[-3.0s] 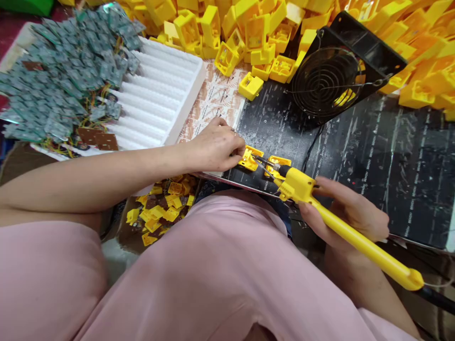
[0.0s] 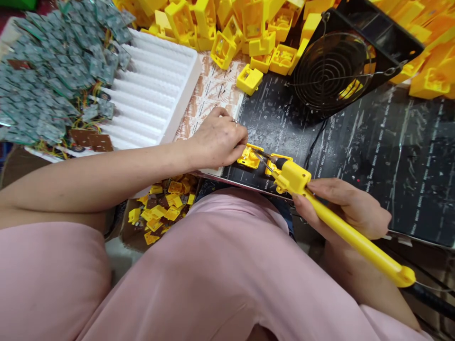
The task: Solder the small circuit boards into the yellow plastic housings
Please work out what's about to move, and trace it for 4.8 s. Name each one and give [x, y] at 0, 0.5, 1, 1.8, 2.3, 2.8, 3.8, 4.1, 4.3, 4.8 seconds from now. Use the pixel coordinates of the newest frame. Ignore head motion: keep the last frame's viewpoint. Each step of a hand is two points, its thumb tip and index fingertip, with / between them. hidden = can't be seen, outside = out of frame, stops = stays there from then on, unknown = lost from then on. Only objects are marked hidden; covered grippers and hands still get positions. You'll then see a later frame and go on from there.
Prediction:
yellow soldering gun: [323, 212] [317, 212] [351, 199] [283, 150] [275, 150] [274, 149] [308, 195] [319, 210] [333, 230] [316, 228]
yellow plastic housing: [250, 156] [251, 156] [252, 156] [246, 134] stops
yellow plastic housing: [277, 166] [277, 166] [277, 166] [245, 163] [249, 159] stops
small wired circuit board: hidden hidden hidden hidden [87, 134] [55, 137] hidden hidden hidden hidden
left hand: [240, 143]/[240, 146] [241, 144]/[238, 147] [241, 143]/[241, 143] [111, 98]/[116, 111] [60, 117]/[73, 122] [35, 87]/[62, 113] [228, 149]/[231, 150] [233, 153]/[234, 156] [236, 155]/[233, 157] [236, 157]/[232, 158]
right hand: [294, 192]/[304, 188] [287, 194]/[295, 197] [307, 192]/[336, 157] [248, 177]/[258, 147] [249, 172]/[255, 147] [250, 169]/[253, 147] unknown

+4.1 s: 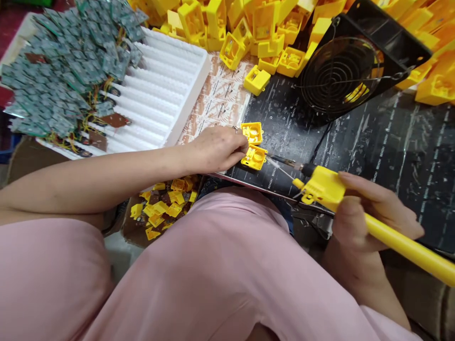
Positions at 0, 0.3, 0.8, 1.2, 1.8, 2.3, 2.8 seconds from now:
yellow soldering gun: [322, 209] [336, 229] [319, 227] [336, 232] [343, 220] [347, 211] [337, 217]
left hand: [238, 152]/[239, 155] [240, 154]/[238, 156] [241, 156]/[237, 156] [240, 156]/[237, 156] [243, 156]/[240, 153] [246, 147]/[243, 152] [242, 147]/[242, 148]

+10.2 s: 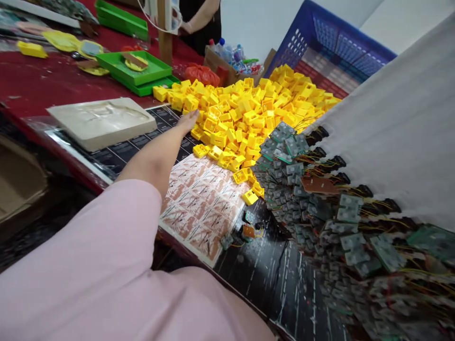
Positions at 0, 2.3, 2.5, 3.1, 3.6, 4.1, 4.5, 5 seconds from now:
yellow soldering gun: hidden hidden hidden hidden [326, 264] [308, 255] [331, 289] [309, 287]
white tray of circuit boards: hidden hidden hidden [181, 134] [170, 134] [183, 154] stops
yellow plastic housing: hidden [231, 229] [231, 229] [231, 229] [231, 229] [238, 221] [250, 277] [288, 285]

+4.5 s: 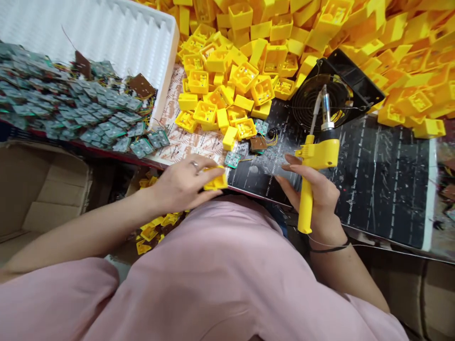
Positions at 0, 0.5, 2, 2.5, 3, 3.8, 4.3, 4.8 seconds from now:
yellow soldering gun: [311, 169] [285, 175] [255, 151] [295, 180] [330, 216] [301, 226] [313, 221] [323, 211]
yellow plastic housing: [215, 180] [264, 179] [240, 163] [239, 169] stops
left hand: [224, 184]/[225, 169] [243, 161]/[232, 157] [216, 161]/[217, 163] [222, 167]/[225, 169] stops
right hand: [275, 177]/[285, 165] [261, 191]/[269, 174] [234, 171]/[239, 154] [265, 185]/[271, 175] [302, 201]/[324, 183] [268, 209]/[278, 213] [292, 209]/[289, 209] [295, 195]/[320, 175]

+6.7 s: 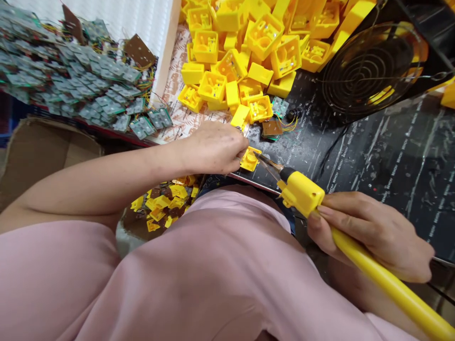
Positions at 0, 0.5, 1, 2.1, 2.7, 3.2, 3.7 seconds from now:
yellow soldering gun: [340, 237] [338, 227] [332, 222] [337, 219] [380, 202] [352, 182] [355, 183]
yellow plastic housing: [240, 117] [240, 117] [240, 117] [240, 117] [240, 117] [240, 117] [252, 164]
left hand: [229, 156]/[229, 159] [231, 156]/[229, 158] [232, 149]/[233, 151] [234, 149]/[234, 151] [230, 162]/[227, 152] [190, 169]/[197, 140] [248, 151]/[261, 148]
right hand: [309, 212]/[305, 213] [310, 202]/[316, 189] [303, 195]/[319, 180] [304, 191]/[314, 190] [354, 198]/[408, 166] [321, 168]/[322, 161] [315, 170]/[322, 171]

